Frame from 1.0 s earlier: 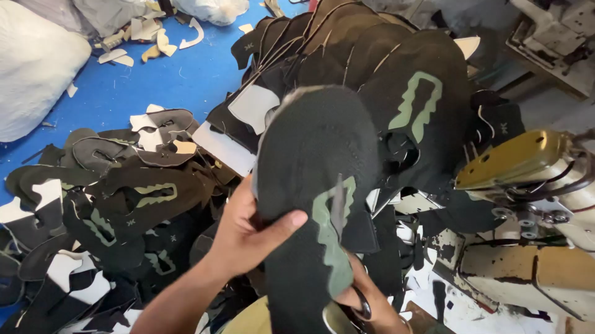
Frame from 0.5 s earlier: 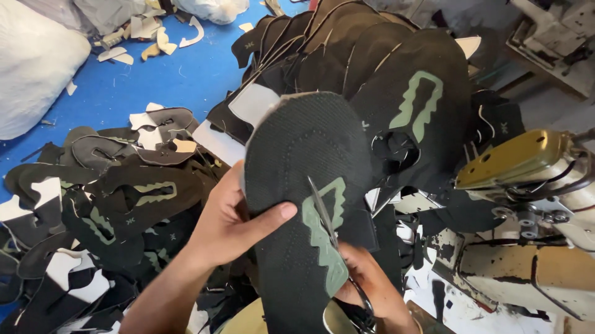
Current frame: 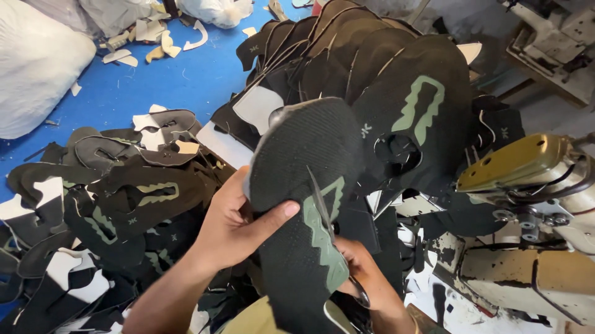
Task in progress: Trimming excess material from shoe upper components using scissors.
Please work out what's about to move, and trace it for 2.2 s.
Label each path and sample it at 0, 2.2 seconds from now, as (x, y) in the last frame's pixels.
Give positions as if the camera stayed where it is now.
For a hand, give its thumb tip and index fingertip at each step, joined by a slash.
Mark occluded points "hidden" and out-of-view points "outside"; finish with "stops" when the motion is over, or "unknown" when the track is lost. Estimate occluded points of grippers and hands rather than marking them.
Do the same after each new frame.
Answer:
black shoe upper with green trim: (310, 212) (318, 230)
left hand: (289, 211)/(285, 184) (286, 241)/(287, 204)

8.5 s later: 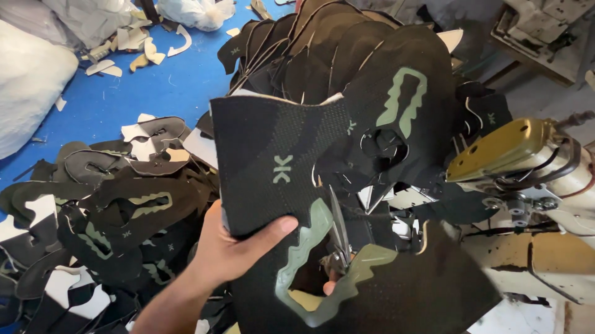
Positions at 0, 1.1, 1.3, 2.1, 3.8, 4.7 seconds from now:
metal scissors: hidden hidden hidden (357, 278) (337, 229) (337, 259)
black shoe upper with green trim: (321, 264) (283, 266) (185, 261) (135, 223) stops
black shoe upper with green trim: (403, 102) (403, 102) (403, 102) (413, 116) (305, 165) (326, 178)
left hand: (289, 224)/(285, 207) (254, 229)/(249, 210) (140, 238)/(100, 221) (380, 126)/(358, 69) (310, 230)/(310, 218) (297, 223)/(300, 201)

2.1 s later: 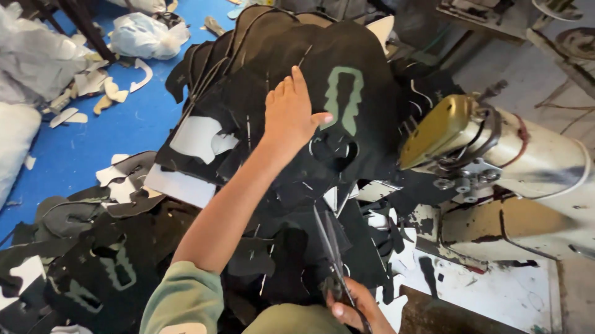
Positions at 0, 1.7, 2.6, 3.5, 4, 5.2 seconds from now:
metal scissors: (337, 269) (325, 224) (321, 253) (307, 259) (309, 258) (321, 262)
black shoe upper with green trim: (342, 102) (239, 172) (259, 180) (252, 194) (247, 195) (270, 208)
left hand: (329, 117)/(293, 67) (270, 233)/(269, 221) (254, 229)/(257, 206) (241, 224)/(246, 212) (239, 221)/(246, 207) (262, 243)/(264, 222)
right hand: (337, 307)/(334, 305) (299, 314)/(296, 318) (316, 280)/(305, 272) (308, 311)/(300, 288) (301, 296)/(313, 297) (310, 297)/(302, 277)

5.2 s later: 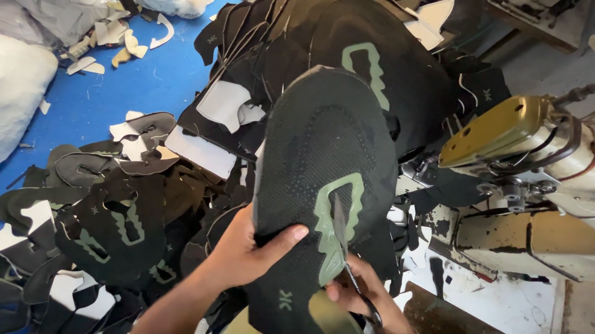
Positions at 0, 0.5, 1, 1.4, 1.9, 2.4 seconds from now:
metal scissors: (346, 258) (340, 255) (340, 261) (337, 247) (334, 249) (333, 255)
black shoe upper with green trim: (327, 204) (321, 204) (323, 217) (312, 210) (309, 213) (313, 231)
left hand: (300, 235)/(302, 213) (295, 219)/(293, 202) (306, 226)/(309, 202) (296, 221)/(294, 195) (284, 216)/(283, 187) (291, 230)/(290, 194)
right hand: (332, 293)/(323, 270) (328, 290)/(339, 289) (332, 303)/(318, 269) (329, 287)/(316, 262) (327, 289)/(322, 280) (322, 293)/(309, 255)

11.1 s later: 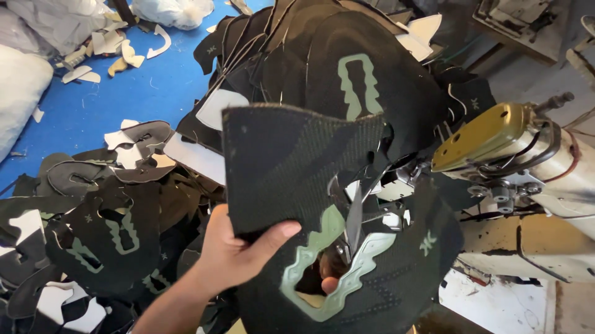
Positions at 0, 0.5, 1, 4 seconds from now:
black shoe upper with green trim: (330, 255) (308, 256) (217, 247) hidden
black shoe upper with green trim: (360, 86) (360, 86) (360, 86) (309, 165)
left hand: (292, 228)/(290, 220) (278, 227)/(276, 210) (181, 248)/(169, 226) (305, 217)/(303, 197)

